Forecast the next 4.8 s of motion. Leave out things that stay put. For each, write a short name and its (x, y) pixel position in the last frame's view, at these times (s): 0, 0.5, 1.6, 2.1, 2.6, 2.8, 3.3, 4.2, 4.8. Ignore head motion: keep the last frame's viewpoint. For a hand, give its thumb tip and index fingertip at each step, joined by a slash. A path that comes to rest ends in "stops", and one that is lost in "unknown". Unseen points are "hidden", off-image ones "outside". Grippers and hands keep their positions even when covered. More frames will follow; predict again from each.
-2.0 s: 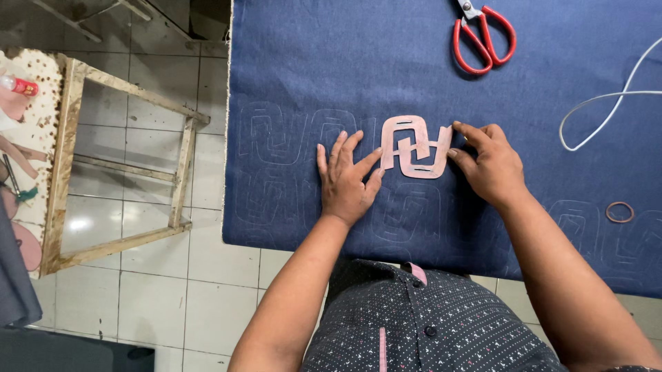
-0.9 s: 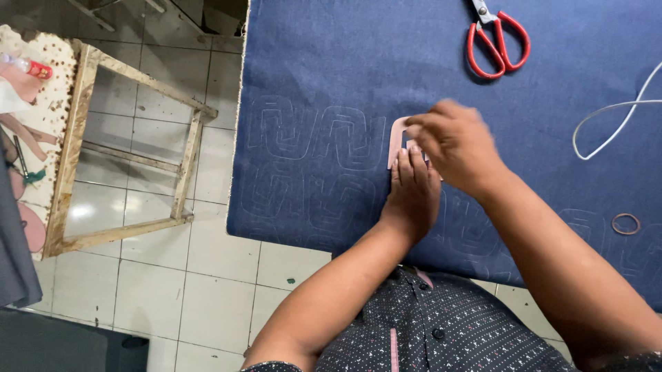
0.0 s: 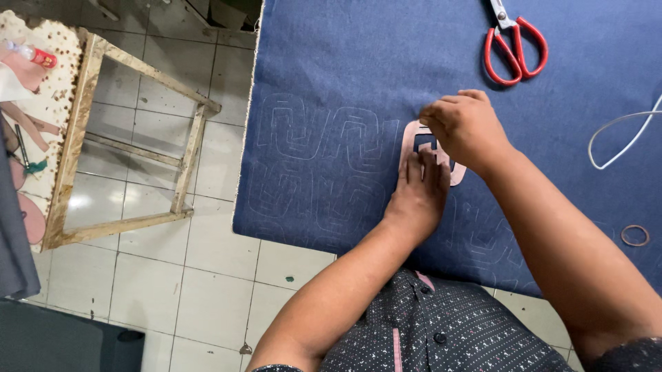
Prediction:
thin marking pen refill: hidden (474, 149) (453, 149) (451, 127) (434, 157) (432, 163) (417, 174) (433, 143) (445, 148)
left hand: (437, 186)/(441, 158) (433, 182)/(440, 159) (419, 162)/(421, 157) (402, 156)/(417, 145) (404, 159)/(409, 158) (407, 159)/(410, 157) (406, 159)/(408, 158) (407, 161)/(416, 152) (426, 173)/(420, 159)
right hand: (425, 119)/(426, 117) (469, 155)/(468, 149) (448, 152)/(448, 149) (446, 130)/(448, 126) (432, 163)/(431, 157) (430, 173)/(428, 167) (420, 182)/(416, 176) (433, 145)/(431, 141) (444, 151)/(443, 146)

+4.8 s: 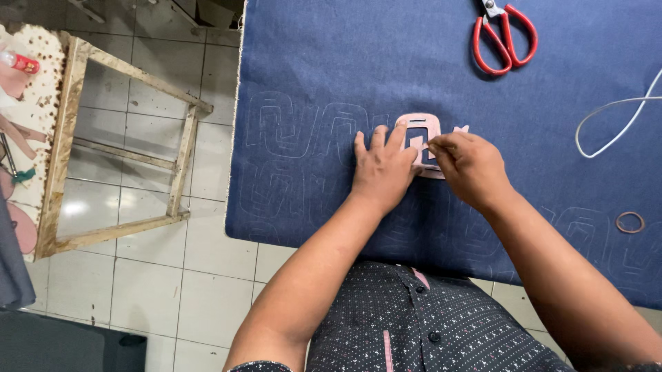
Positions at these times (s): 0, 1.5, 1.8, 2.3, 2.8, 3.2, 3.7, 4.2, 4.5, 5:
thin marking pen refill: (435, 146) (477, 122) (491, 117) (472, 148) (454, 178) (469, 172) (426, 149) (458, 167) (450, 168) (449, 116)
left hand: (417, 172)/(411, 157) (418, 164)/(431, 143) (419, 163)/(431, 141) (419, 165)/(433, 141) (422, 165)/(430, 143) (406, 152)/(427, 143) (401, 148)/(415, 139) (418, 164)/(416, 147) (418, 166)/(416, 148) (421, 158)/(426, 139)
right hand: (434, 149)/(434, 143) (469, 123)/(471, 118) (481, 119)/(485, 114) (472, 155)/(472, 151) (451, 186)/(451, 178) (464, 176)/(467, 172) (424, 156)/(423, 151) (454, 171)/(456, 167) (446, 170)/(448, 167) (447, 116)/(446, 110)

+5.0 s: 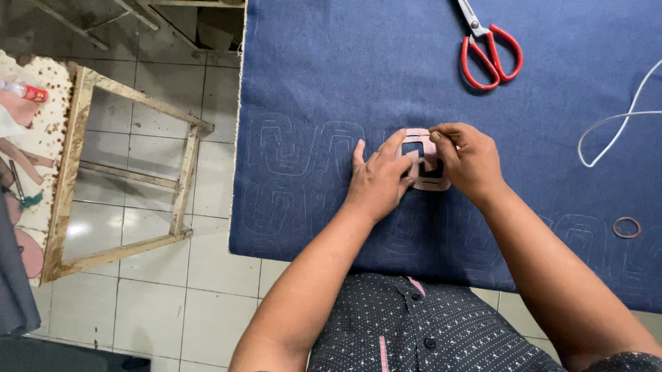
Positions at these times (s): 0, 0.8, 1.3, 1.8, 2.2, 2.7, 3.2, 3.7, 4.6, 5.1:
pink interlocking-loop pattern template: (426, 159) (427, 169) (513, 162) (512, 171) (509, 173) (507, 175) (507, 174) (503, 175) (501, 170) (509, 169)
left hand: (413, 176)/(417, 158) (411, 182)/(397, 147) (416, 178)/(425, 156) (469, 195)/(471, 182) (467, 198)/(469, 188) (467, 199)/(468, 188) (467, 199)/(469, 189) (505, 204)/(505, 178) (506, 191)/(492, 166) (510, 206)/(510, 184)
right hand: (435, 135)/(434, 130) (425, 155)/(428, 133) (547, 190)/(540, 197) (544, 200)/(549, 171) (540, 201)/(545, 169) (538, 204)/(544, 172) (537, 204)/(542, 172) (530, 182)/(526, 166) (499, 141)/(499, 141) (546, 161)/(545, 158)

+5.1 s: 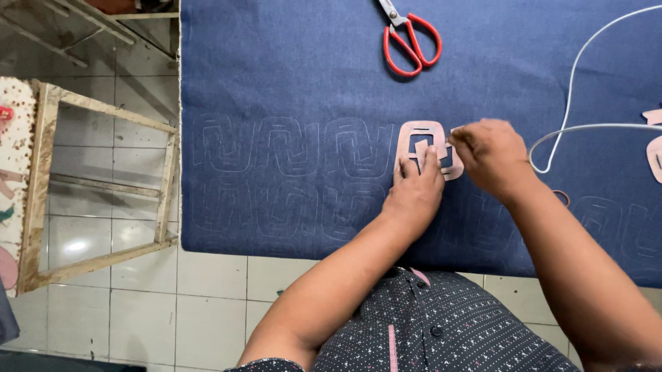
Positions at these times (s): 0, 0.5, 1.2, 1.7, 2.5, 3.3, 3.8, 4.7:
thin marking pen refill: hidden (464, 162) (443, 167) (440, 149) (418, 162) (398, 179) (421, 154) (433, 144)
left hand: (433, 186)/(433, 165) (422, 186)/(430, 165) (406, 186)/(419, 171) (394, 173)/(402, 165) (387, 168)/(390, 166) (388, 167)/(390, 166) (392, 170)/(392, 164) (409, 172)/(408, 155)
right hand: (454, 140)/(455, 138) (457, 163)/(459, 159) (441, 171)/(442, 165) (435, 151)/(437, 148) (416, 166)/(416, 161) (399, 185)/(400, 183) (417, 159)/(420, 152) (427, 144)/(430, 140)

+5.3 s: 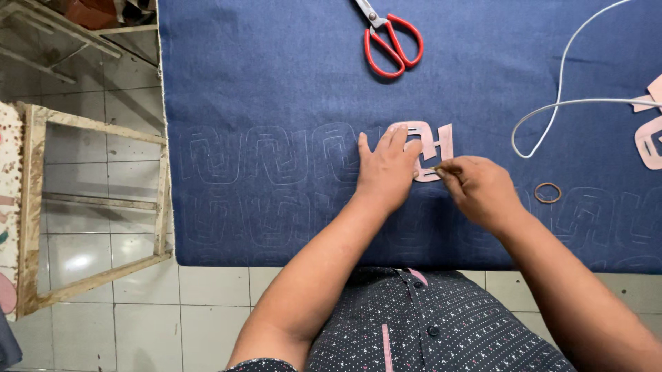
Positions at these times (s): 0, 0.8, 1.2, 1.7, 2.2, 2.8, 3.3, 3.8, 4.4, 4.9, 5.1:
pink interlocking-loop pattern template: (420, 151) (423, 150) (421, 150) (421, 150) (421, 150) (419, 150) (419, 149) (418, 148) (419, 154) (508, 135) (488, 147)
thin marking pen refill: (445, 169) (456, 131) (469, 118) (464, 173) (440, 183) (455, 172) (456, 164) (426, 126) hidden hidden hidden
left hand: (415, 170)/(420, 144) (416, 166)/(429, 143) (415, 168)/(427, 145) (414, 171)/(423, 144) (397, 160)/(415, 150) (403, 166)/(407, 147) (412, 172)/(409, 145) (412, 166)/(409, 144) (408, 172)/(396, 133) (412, 167)/(408, 141) (455, 178)/(449, 151)
right hand: (442, 171)/(443, 165) (451, 133)/(453, 128) (463, 120)/(466, 116) (458, 179)/(460, 173) (439, 187)/(439, 180) (447, 177)/(450, 171) (447, 166)/(451, 162) (418, 127)/(419, 122) (413, 134)/(411, 114) (541, 149)/(540, 154) (529, 173)/(529, 184)

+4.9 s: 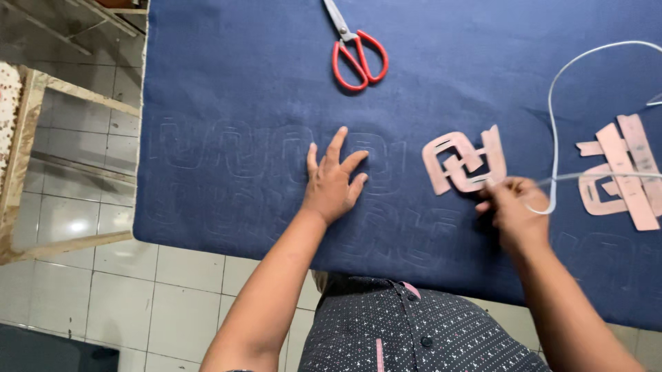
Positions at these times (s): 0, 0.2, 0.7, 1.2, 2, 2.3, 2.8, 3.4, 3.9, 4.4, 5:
pink interlocking-loop pattern template: (464, 161) (445, 171) (448, 171) (447, 171) stops
left hand: (365, 179)/(364, 154) (404, 195)/(401, 168) (413, 197)/(413, 172) (411, 196)/(412, 172) (408, 198)/(410, 175) (408, 195)/(409, 174) (444, 207)/(446, 182) (442, 217)/(440, 187) (447, 205)/(442, 182) (442, 207)/(447, 185) (428, 202)/(437, 183)
right hand: (491, 180)/(492, 184) (478, 201)/(479, 212) (478, 200)/(481, 175) (477, 200)/(482, 176) (473, 202)/(478, 179) (473, 203)/(479, 180) (456, 184)/(456, 166) (415, 180)/(416, 174) (429, 169)/(417, 160) (453, 145)/(453, 144) (475, 177)/(475, 173)

